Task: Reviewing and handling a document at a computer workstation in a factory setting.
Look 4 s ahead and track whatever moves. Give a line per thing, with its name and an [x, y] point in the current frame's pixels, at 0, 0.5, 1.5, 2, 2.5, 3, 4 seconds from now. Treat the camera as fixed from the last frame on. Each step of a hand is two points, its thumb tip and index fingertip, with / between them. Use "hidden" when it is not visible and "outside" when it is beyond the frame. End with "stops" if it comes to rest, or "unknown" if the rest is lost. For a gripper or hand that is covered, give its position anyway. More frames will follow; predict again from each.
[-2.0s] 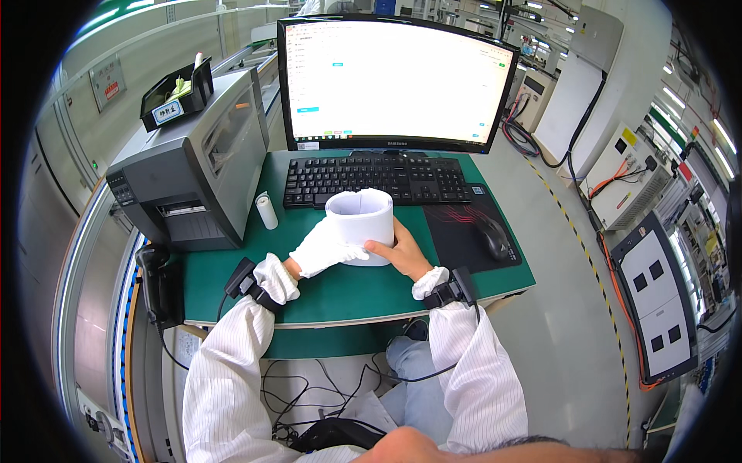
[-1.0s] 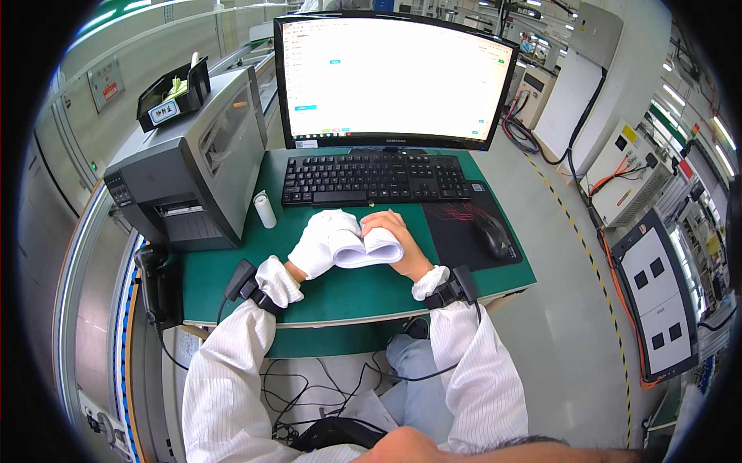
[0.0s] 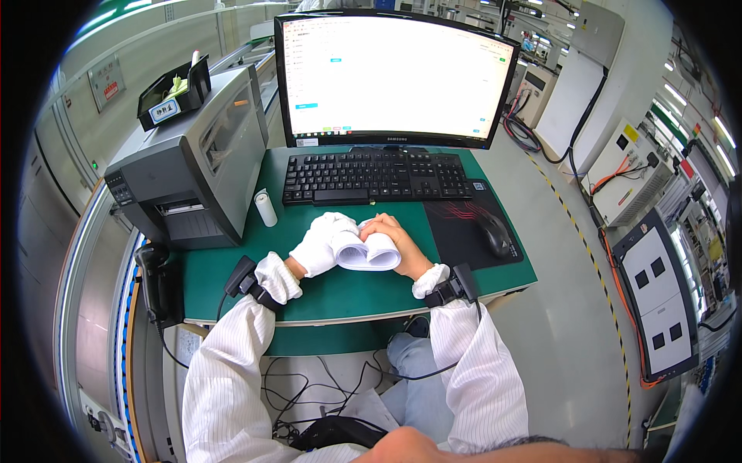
stack of white paper: [368, 255] [368, 256] [368, 261] [370, 236] [362, 220] [361, 219] [367, 214]
left hand: [351, 253]/[355, 236] [353, 253]/[354, 237] [355, 253]/[355, 246] [365, 247]/[354, 209] [362, 254]/[357, 207] [359, 244]/[337, 190] [355, 231]/[323, 189]
right hand: [366, 260]/[360, 245] [366, 258]/[366, 242] [366, 264]/[363, 250] [364, 247]/[373, 206] [361, 244]/[373, 201] [361, 240]/[386, 193] [372, 224]/[412, 187]

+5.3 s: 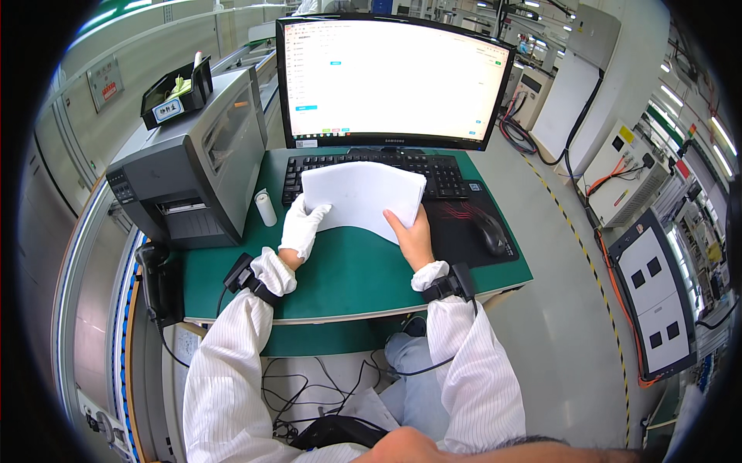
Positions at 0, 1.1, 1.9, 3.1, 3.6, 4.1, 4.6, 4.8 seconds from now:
right hand: [388, 212]/[398, 201] [391, 213]/[394, 203] [405, 210]/[409, 195] [401, 210]/[408, 199] [397, 214]/[404, 200] stops

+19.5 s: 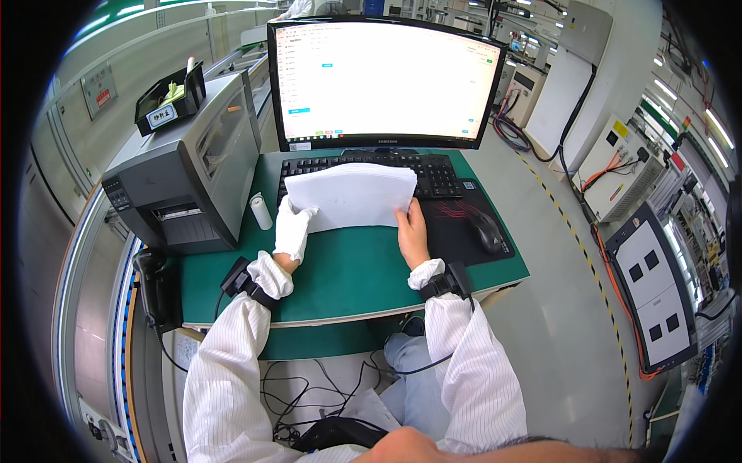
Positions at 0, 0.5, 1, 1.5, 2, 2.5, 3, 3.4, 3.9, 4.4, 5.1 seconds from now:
left hand: [311, 211]/[304, 195] [311, 213]/[300, 193] [313, 214]/[302, 194] [315, 213]/[300, 189] [315, 207]/[305, 195] [315, 208]/[306, 196] [317, 207]/[303, 193] [316, 203]/[308, 197] [319, 208]/[309, 195] [322, 208]/[313, 197] [332, 217]/[325, 207]
right hand: [395, 210]/[395, 200] [399, 208]/[401, 195] [400, 209]/[400, 196] [394, 211]/[400, 196] [390, 210]/[395, 205] [390, 208]/[395, 201] [386, 207]/[400, 193] [383, 210]/[395, 198] [385, 207]/[388, 197] [384, 209]/[391, 196] [381, 213]/[382, 208]

